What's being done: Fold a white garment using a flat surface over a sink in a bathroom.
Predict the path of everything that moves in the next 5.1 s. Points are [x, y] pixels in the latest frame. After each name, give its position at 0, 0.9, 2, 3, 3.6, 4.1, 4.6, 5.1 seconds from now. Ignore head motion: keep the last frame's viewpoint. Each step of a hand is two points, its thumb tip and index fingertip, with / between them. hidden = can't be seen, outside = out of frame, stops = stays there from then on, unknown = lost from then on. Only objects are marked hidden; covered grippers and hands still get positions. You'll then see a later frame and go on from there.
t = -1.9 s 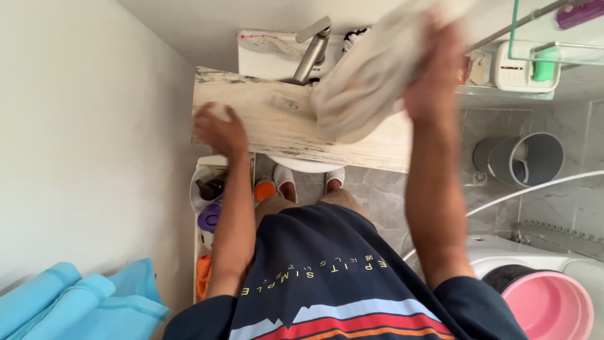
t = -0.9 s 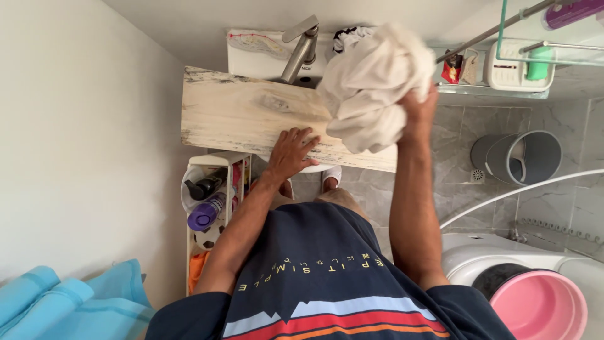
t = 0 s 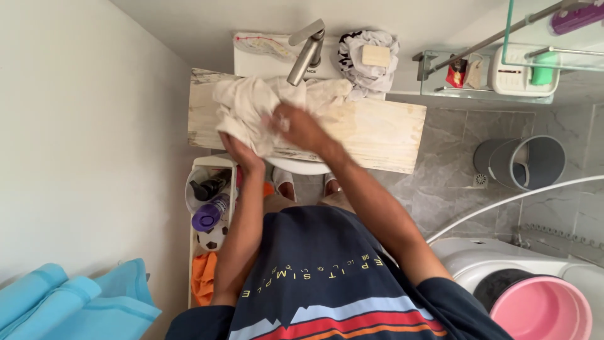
white garment: [262, 106] [266, 99] [280, 94] [335, 116] [321, 119] [326, 114] [309, 86] [318, 114]
left hand: [233, 130]/[234, 116] [267, 117]/[241, 101] [302, 104]/[285, 96] [287, 105]/[280, 103] [261, 109]/[243, 103] [359, 108]/[352, 97] [209, 67]/[168, 32] [242, 90]/[226, 91]
right hand: [272, 116]/[275, 102] [307, 50]/[304, 44] [284, 60]/[283, 53] [400, 109]/[394, 112] [408, 117]/[413, 121] [373, 133]/[384, 106] [436, 105]/[450, 95] [404, 141]/[408, 132]

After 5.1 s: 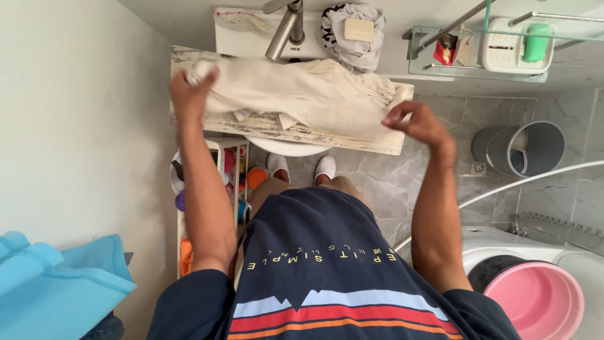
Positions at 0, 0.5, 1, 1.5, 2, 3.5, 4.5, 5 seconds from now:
white garment: [297, 94] [300, 96] [305, 99] [303, 102] [309, 80] [324, 114] [300, 86] [307, 87]
left hand: [217, 70]/[202, 71] [200, 71]/[196, 62] [207, 93]/[198, 84] [248, 103]/[232, 88] [223, 104]/[200, 76] [248, 111]/[233, 108] [212, 23]/[201, 15] [225, 98]/[210, 89]
right hand: [386, 122]/[391, 113] [427, 91]/[434, 87] [404, 118]/[423, 98] [365, 108]/[378, 98] [393, 104]/[415, 84] [297, 113]/[292, 96] [391, 75]/[398, 74] [398, 124]/[409, 124]

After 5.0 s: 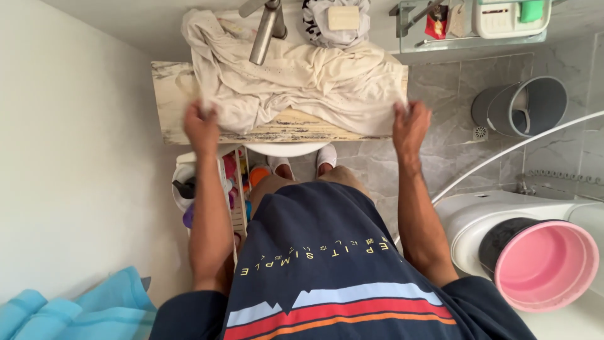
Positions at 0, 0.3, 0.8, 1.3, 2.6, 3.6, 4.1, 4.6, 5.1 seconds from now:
white garment: [297, 83] [285, 76] [294, 99] [290, 98] [289, 106] [292, 91] [292, 90] [285, 92] [287, 91]
left hand: [215, 107]/[198, 100] [142, 76]/[131, 66] [210, 83]/[191, 65] [252, 97]/[252, 65] [242, 90]/[234, 81] [234, 55]/[221, 38] [209, 103]/[170, 102] [127, 97]/[133, 95] [211, 117]/[189, 117]
right hand: [396, 108]/[407, 107] [451, 70]/[456, 71] [385, 69]/[391, 60] [361, 107]/[359, 90] [322, 96]/[317, 78] [384, 43]/[396, 22] [397, 33]/outside [409, 99]/[415, 101] [403, 93]/[399, 96]

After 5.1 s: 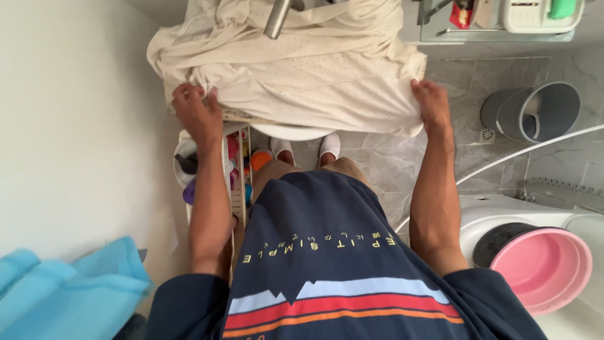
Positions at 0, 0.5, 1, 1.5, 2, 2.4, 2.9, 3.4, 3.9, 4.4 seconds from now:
left hand: [216, 91]/[194, 90] [179, 127]/[176, 131] [220, 114]/[207, 110] [195, 80]/[204, 85] [203, 82]/[212, 95] [235, 84]/[221, 76] [163, 97]/[172, 94] [198, 93]/[173, 85] [192, 108]/[177, 98] [199, 61]/[155, 53]
right hand: [417, 82]/[413, 85] [469, 105]/[467, 107] [430, 105]/[434, 96] [383, 88]/[380, 71] [240, 82]/[241, 80] [240, 51]/[240, 46] [338, 87]/[338, 72] [438, 82]/[441, 86] [443, 107]/[440, 113] [396, 46]/[411, 41]

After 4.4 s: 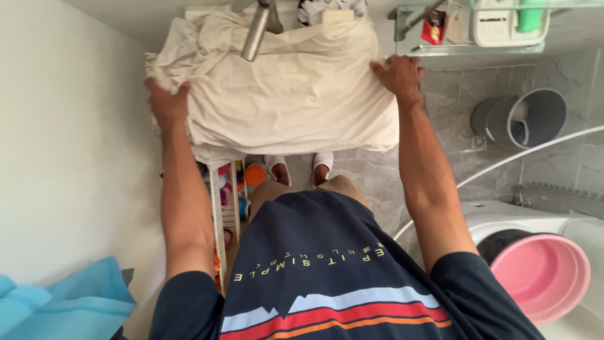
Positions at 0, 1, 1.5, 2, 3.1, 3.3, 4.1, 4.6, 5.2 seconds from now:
white garment: [283, 93] [276, 87] [278, 88] [279, 85] [287, 85] [280, 78] [297, 93] [291, 94] [285, 88]
white and pink scrub brush: hidden hidden hidden hidden hidden hidden hidden [214, 35] outside
left hand: [184, 82]/[141, 76] [183, 93]/[155, 97] [155, 97]/[145, 100] [165, 103]/[157, 105] [169, 94]/[170, 77] [183, 105]/[177, 90] [199, 70]/[185, 39] [200, 68]/[198, 38] [197, 52]/[172, 13]
right hand: [373, 62]/[389, 57] [395, 99]/[408, 90] [423, 90]/[428, 92] [404, 126]/[411, 118] [248, 92]/[235, 74] [217, 57]/[212, 21] [219, 36]/[217, 21] [234, 50]/[220, 19] [226, 21]/outside

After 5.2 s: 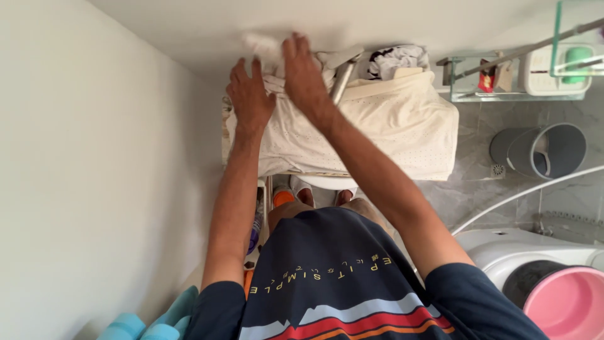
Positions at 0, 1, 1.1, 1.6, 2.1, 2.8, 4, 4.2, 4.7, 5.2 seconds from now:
beige soap bar: [408, 73] [408, 73] [401, 72] [404, 76] [416, 62] hidden [324, 140] [333, 134] hidden hidden
white and pink scrub brush: [267, 45] [318, 93] [285, 85] [270, 60] [274, 69] stops
steel faucet with lever handle: [343, 72] [343, 72] [343, 72] [343, 72] [344, 69] [345, 60] [338, 71] stops
left hand: [268, 93]/[253, 60] [340, 99]/[319, 83] [308, 86]/[285, 75] [333, 58]/[324, 43] [335, 55]/[331, 52] [352, 73]/[339, 68] [317, 131]/[310, 109] stops
right hand: [301, 68]/[292, 43] [398, 79]/[395, 71] [398, 72]/[401, 60] [398, 78]/[400, 66] [423, 57]/[425, 52] [315, 84]/[300, 89] [330, 142]/[322, 122] [331, 142]/[330, 122] [352, 151]/[344, 139] [385, 144]/[387, 127]

